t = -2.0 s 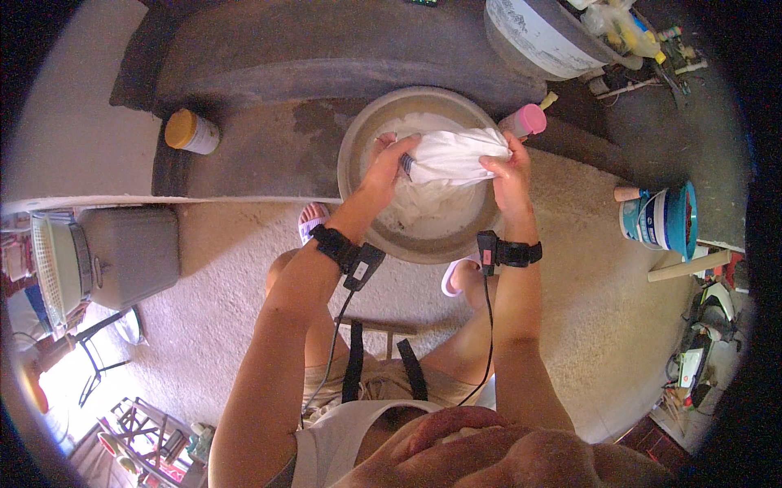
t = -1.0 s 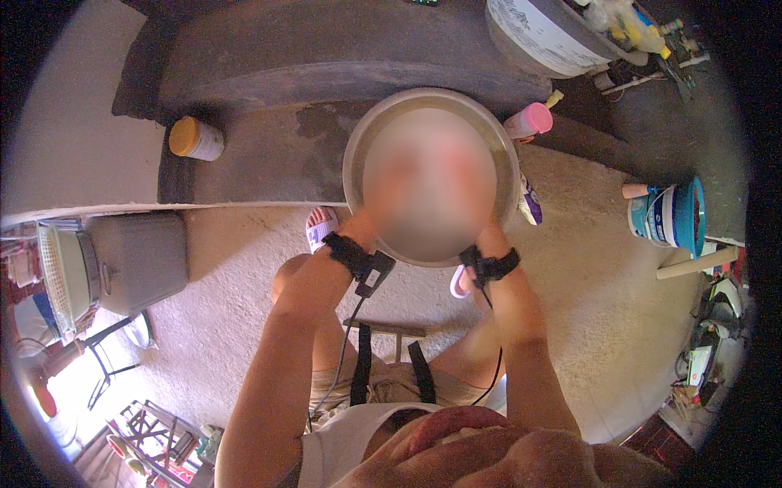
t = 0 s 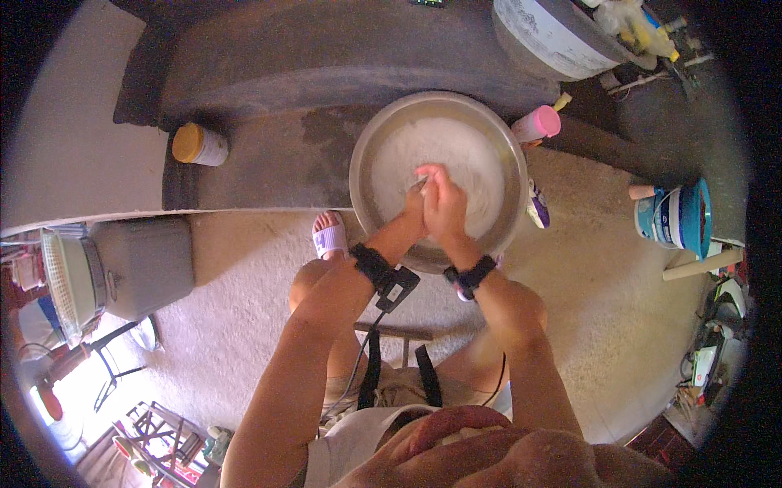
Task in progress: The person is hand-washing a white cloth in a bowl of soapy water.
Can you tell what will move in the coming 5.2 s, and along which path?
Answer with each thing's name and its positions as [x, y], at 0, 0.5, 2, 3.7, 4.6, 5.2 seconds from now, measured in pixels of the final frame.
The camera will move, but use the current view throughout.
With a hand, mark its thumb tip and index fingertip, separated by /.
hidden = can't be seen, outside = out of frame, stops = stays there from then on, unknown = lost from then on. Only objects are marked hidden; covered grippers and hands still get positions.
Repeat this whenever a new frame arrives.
white cloth: [422, 185] [458, 197] [445, 174] [434, 182] [441, 170] [417, 166]
left hand: [445, 195]/[445, 191] [462, 172]/[467, 176] [458, 192]/[459, 179] [452, 189]/[457, 185] [447, 176]/[455, 180] [429, 185]/[431, 177]
right hand: [435, 173]/[429, 162] [471, 155]/[470, 144] [445, 162]/[449, 174] [435, 175]/[433, 172] [448, 156]/[448, 151] [421, 161]/[420, 156]

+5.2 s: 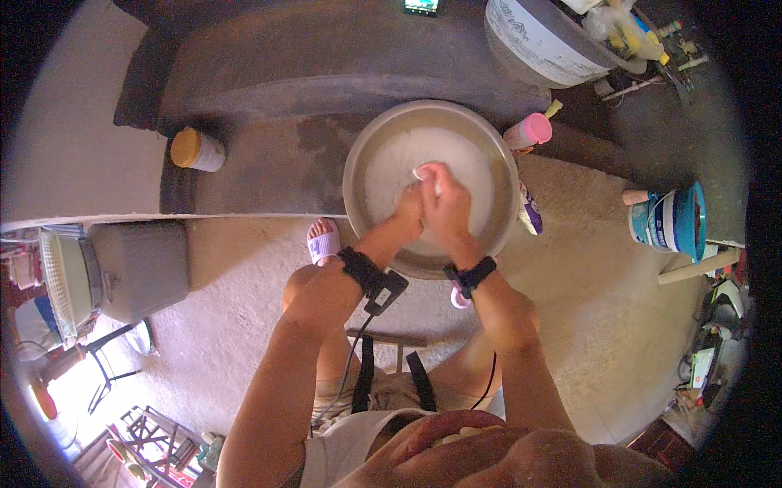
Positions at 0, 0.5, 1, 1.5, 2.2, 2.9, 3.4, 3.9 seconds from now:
white cloth: [423, 176] [430, 178] [430, 182] [432, 181] [422, 185] [429, 185] [462, 197] [466, 189]
left hand: [433, 195]/[435, 187] [439, 179]/[448, 184] [428, 172]/[439, 182] [435, 178]/[449, 186] [415, 179]/[415, 177] [448, 186]/[453, 188] [463, 173]/[462, 177] [438, 164]/[432, 153]
right hand: [426, 171]/[426, 166] [438, 171]/[437, 169] [434, 166]/[433, 163] [437, 180]/[434, 172] [430, 176]/[428, 171] [435, 179]/[432, 175] [478, 167]/[477, 160] [527, 160]/[524, 150]

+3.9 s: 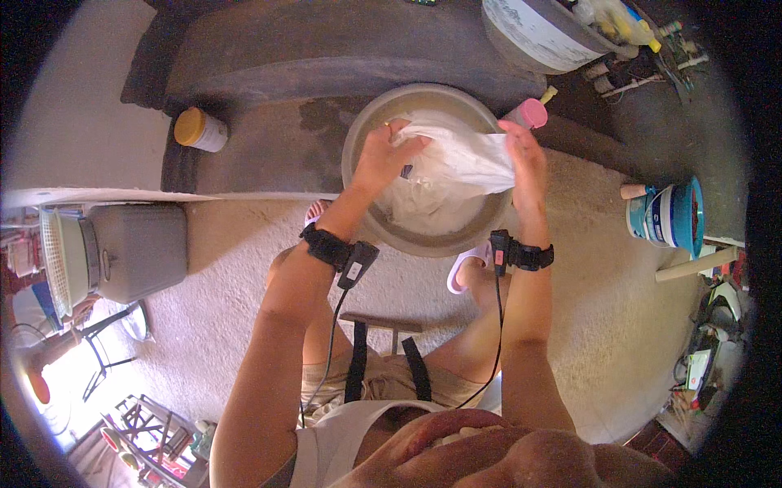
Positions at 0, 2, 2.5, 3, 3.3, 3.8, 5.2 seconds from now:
white cloth: [452, 162] [413, 179] [434, 166] [444, 163] [404, 166] [425, 172] [419, 171]
left hand: [423, 138]/[418, 128] [439, 206]/[443, 193] [441, 181]/[440, 172] [419, 143]/[437, 149] [418, 166]/[429, 163] [428, 155]/[434, 167] [435, 176]/[441, 163]
right hand: [513, 132]/[511, 123] [419, 175]/[428, 169] [433, 158]/[439, 153] [472, 140]/[475, 129] [395, 173]/[406, 165] [427, 163]/[431, 167] [422, 153]/[431, 161]

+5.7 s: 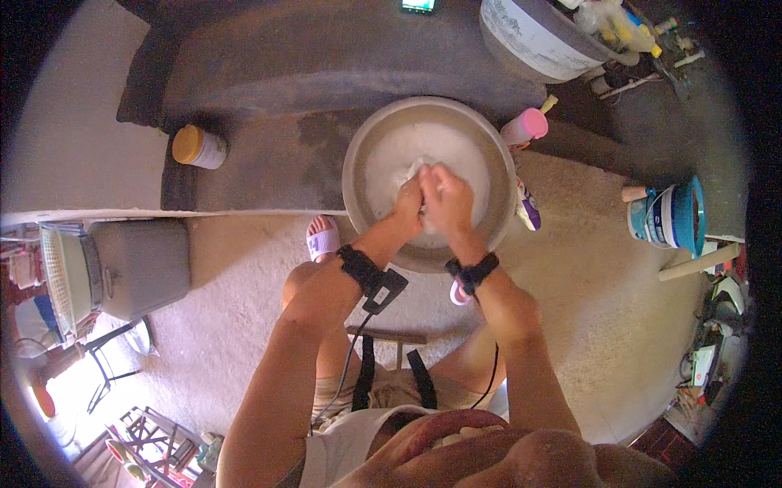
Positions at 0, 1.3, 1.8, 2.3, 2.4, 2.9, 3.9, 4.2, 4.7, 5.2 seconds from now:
white cloth: [417, 177] [417, 177] [416, 171] [409, 171] [432, 192] [403, 169] [395, 183] [399, 165] [432, 186] [440, 192]
left hand: [427, 165]/[441, 169] [422, 172]/[436, 176] [424, 170]/[438, 171] [428, 181]/[434, 176] [438, 178]/[444, 176] [412, 173]/[427, 175] [426, 172]/[435, 171] [426, 176]/[439, 170] [436, 175]/[442, 170] [433, 163]/[451, 168]
right hand: [424, 170]/[431, 175] [414, 178]/[422, 183] [414, 172]/[421, 179] [405, 183]/[412, 188] [426, 168]/[433, 178] [409, 169]/[416, 176] [428, 159]/[434, 169] [414, 170]/[421, 176] [426, 170]/[434, 175] [435, 164]/[441, 170]

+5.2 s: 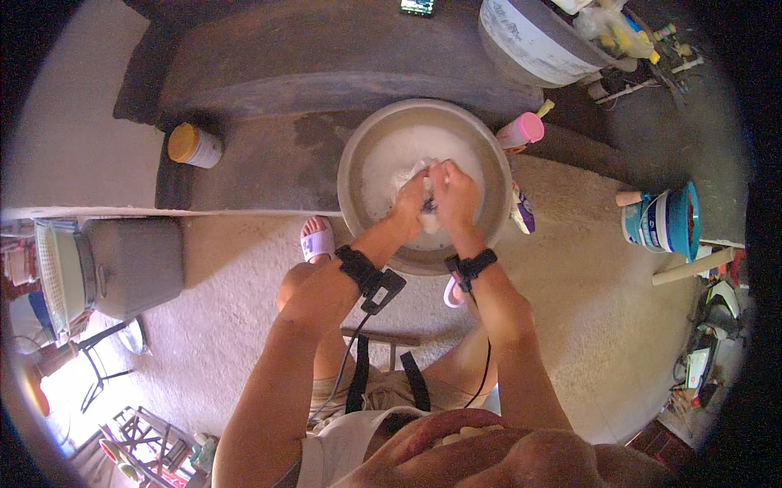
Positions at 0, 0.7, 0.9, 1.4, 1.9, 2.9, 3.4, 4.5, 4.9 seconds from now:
white cloth: [426, 193] [434, 199] [349, 173] [420, 168] [409, 170] [423, 193] [396, 174] [396, 177] [381, 171]
left hand: [419, 164]/[437, 169] [434, 168]/[447, 175] [384, 169]/[398, 173] [399, 152]/[421, 158] [416, 169]/[430, 176] [412, 162]/[424, 174] [395, 159]/[409, 172] stops
right hand: [422, 164]/[427, 171] [439, 170]/[443, 179] [381, 176]/[388, 183] [441, 146]/[438, 151] [403, 185]/[411, 189] [422, 164]/[422, 177] [394, 180]/[401, 189] [381, 198]/[390, 201] [380, 178]/[388, 178]

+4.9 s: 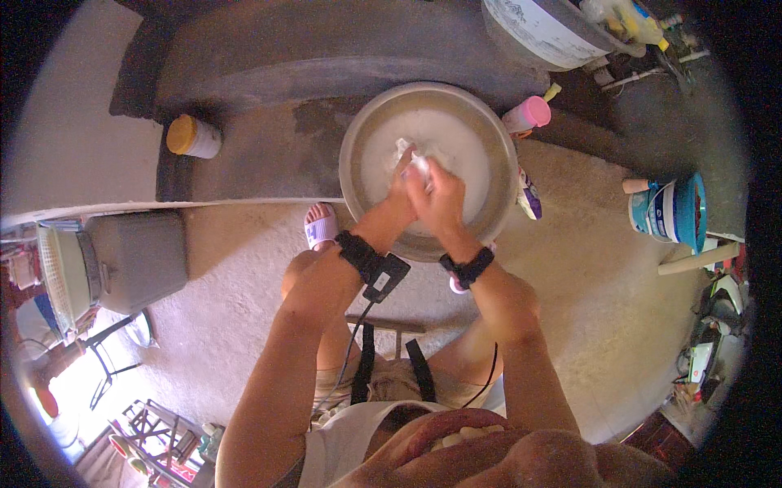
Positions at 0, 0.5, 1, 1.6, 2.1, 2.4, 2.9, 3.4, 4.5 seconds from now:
white cloth: [413, 160] [443, 181] [432, 178] [420, 170] [423, 167] [427, 168] [445, 180] [452, 170] hidden
left hand: [421, 152]/[436, 163] [439, 150]/[461, 164] [425, 157]/[448, 164] [410, 154]/[430, 163] [434, 174]/[443, 171] [427, 162]/[435, 159] [436, 147]/[447, 162] [419, 131]/[446, 134] [457, 179]/[456, 172]
right hand: [412, 167]/[420, 167] [452, 162]/[457, 172] [433, 161]/[439, 171] [405, 193]/[415, 194] [425, 167]/[432, 174] [417, 185]/[425, 192] [450, 169]/[449, 171] [486, 142]/[490, 144] [477, 143]/[475, 133]

